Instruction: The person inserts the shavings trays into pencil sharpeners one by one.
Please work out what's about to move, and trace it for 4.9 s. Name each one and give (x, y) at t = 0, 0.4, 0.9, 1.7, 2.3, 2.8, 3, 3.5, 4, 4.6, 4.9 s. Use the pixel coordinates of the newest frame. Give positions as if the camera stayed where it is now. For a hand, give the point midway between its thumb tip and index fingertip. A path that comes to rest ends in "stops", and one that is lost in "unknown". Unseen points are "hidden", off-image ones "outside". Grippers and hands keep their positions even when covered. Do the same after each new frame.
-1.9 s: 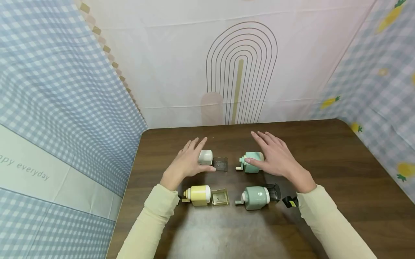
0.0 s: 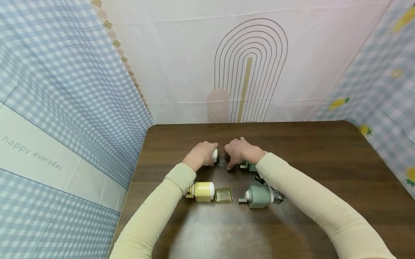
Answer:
left hand: (217, 154) (217, 155) (217, 156) (217, 157) (216, 157) (217, 155) (216, 155) (216, 153) (217, 153) (224, 145) (231, 136)
right hand: (230, 164) (227, 163) (226, 162) (224, 161) (222, 160) (219, 161) (219, 161) (217, 159) (218, 159) (229, 145) (239, 137)

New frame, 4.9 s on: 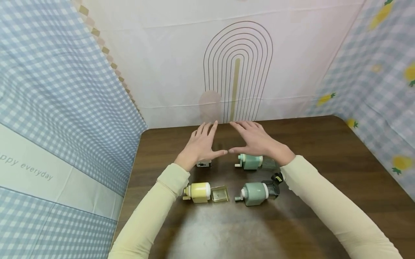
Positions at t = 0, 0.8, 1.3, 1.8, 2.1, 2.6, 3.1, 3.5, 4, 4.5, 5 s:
left hand: (223, 135) (247, 134) (259, 145) (265, 156) (262, 158) (259, 158) stops
right hand: (231, 136) (256, 135) (268, 145) (271, 158) (273, 161) (271, 163) (267, 162) (267, 162) (264, 163) stops

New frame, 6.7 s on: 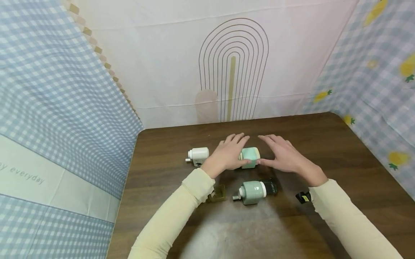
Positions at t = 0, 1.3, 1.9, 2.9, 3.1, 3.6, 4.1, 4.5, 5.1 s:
right hand: (259, 149) (262, 153) (269, 171) (272, 189) (270, 191) (268, 193) (268, 193) (265, 194) (262, 194)

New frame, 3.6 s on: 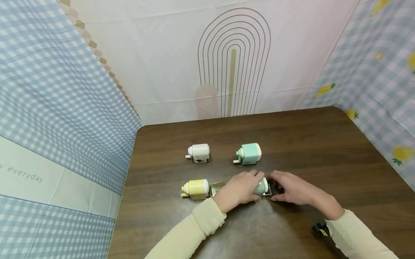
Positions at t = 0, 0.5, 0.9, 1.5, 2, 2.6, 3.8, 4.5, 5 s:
left hand: (262, 189) (263, 189) (263, 188) (262, 188) (262, 188) (262, 187) (249, 147) (230, 137) (225, 145)
right hand: (269, 190) (269, 190) (266, 191) (263, 191) (263, 192) (258, 190) (260, 147) (248, 136) (236, 145)

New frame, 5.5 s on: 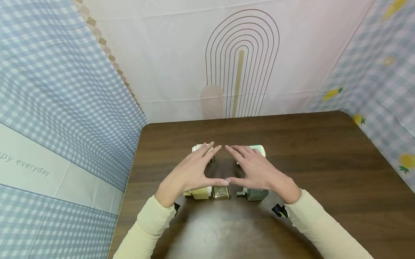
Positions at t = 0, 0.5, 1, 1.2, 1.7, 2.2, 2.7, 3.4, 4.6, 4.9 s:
left hand: (225, 162) (217, 182) (213, 185) (209, 189) (206, 194) (206, 193) stops
right hand: (228, 163) (224, 188) (226, 191) (226, 190) (221, 191) (220, 191) (219, 192) (218, 191) (215, 191) (214, 191)

